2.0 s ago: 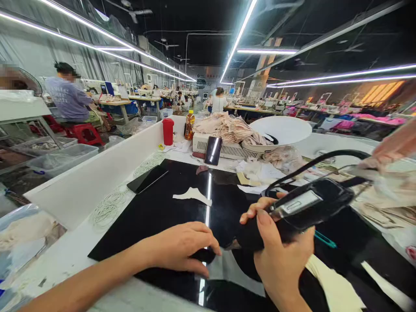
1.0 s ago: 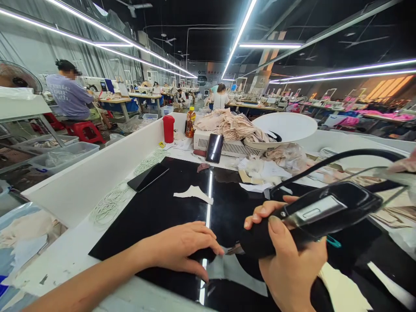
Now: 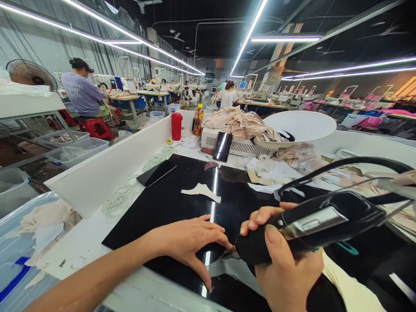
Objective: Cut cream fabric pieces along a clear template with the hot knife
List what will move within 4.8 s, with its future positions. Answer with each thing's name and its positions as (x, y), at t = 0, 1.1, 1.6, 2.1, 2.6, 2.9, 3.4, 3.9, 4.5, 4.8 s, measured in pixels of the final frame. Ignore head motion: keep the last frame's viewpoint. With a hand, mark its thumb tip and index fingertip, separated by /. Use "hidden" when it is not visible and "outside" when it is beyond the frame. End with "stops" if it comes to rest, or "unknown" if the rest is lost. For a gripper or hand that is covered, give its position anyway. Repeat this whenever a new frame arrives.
black electric hot knife: (311, 226) (318, 226) (353, 232) (327, 233) (315, 227) (322, 230) (319, 240) (322, 257) (324, 263) (344, 263)
clear plastic template: (231, 267) (228, 264) (217, 255) (216, 255) (216, 256) (216, 258) (218, 259) (219, 263) (220, 263) (229, 259)
left hand: (214, 299)/(234, 252) (216, 294)/(229, 260) (200, 218)/(203, 227) (219, 286)/(229, 254) (222, 299)/(234, 255) (222, 305)/(236, 254) (224, 307)/(236, 254) (225, 310)/(236, 255) outside/(237, 255) (223, 271)/(230, 255)
right hand: (264, 220)/(281, 210) (267, 223)/(286, 210) (296, 222)/(320, 212) (272, 227)/(292, 213) (263, 224)/(286, 213) (268, 223)/(291, 213) (268, 229)/(289, 217) (271, 247)/(287, 229) (267, 252)/(285, 234) (284, 245)/(307, 231)

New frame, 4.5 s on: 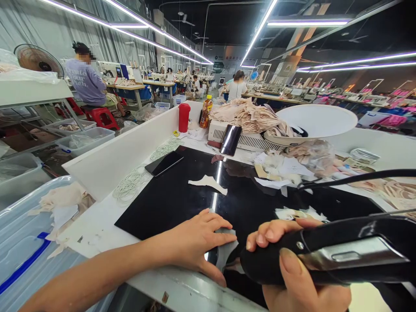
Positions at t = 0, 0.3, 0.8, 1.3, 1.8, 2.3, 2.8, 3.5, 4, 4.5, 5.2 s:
black electric hot knife: (338, 253) (358, 254) (374, 240) (351, 247) (375, 244) (364, 250) (357, 263) outside (388, 249) (406, 250) (407, 249)
clear plastic template: (224, 250) (233, 246) (237, 256) (235, 253) (242, 250) (241, 249) (238, 250) (245, 253) stops
left hand: (229, 292)/(242, 243) (227, 257)/(235, 243) (229, 259)/(233, 259) (228, 259)/(234, 256) (227, 279)/(239, 265) (232, 279)/(239, 265) (229, 278)/(238, 266) (236, 288)/(250, 268) (235, 290)/(249, 268) (234, 292)/(250, 268) (231, 287)/(249, 255)
right hand: (279, 241)/(297, 225) (296, 235)/(320, 224) (310, 223)/(338, 213) (289, 232)/(314, 221) (303, 225)/(332, 217) (292, 233)/(319, 222) (286, 242)/(310, 230) (325, 230)/(359, 224) (311, 227)/(346, 223) (327, 228)/(362, 225) (331, 225)/(365, 223)

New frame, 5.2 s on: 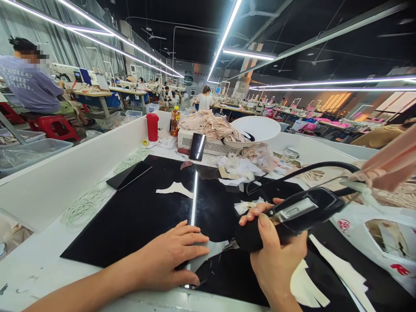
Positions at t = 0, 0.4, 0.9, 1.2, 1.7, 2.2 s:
black electric hot knife: (291, 217) (300, 217) (296, 218) (293, 219) (297, 206) (297, 206)
clear plastic template: (207, 251) (208, 251) (201, 252) (201, 252) (198, 247) (184, 212)
left hand: (197, 290)/(213, 253) (196, 288)/(213, 254) (192, 245)/(198, 230) (189, 245)/(196, 239) (191, 238)/(192, 244) (179, 211)/(180, 202)
right hand: (257, 210)/(277, 204) (265, 209)/(283, 203) (263, 209)/(281, 205) (261, 210)/(277, 204) (287, 238)/(292, 236) (192, 212)/(194, 216)

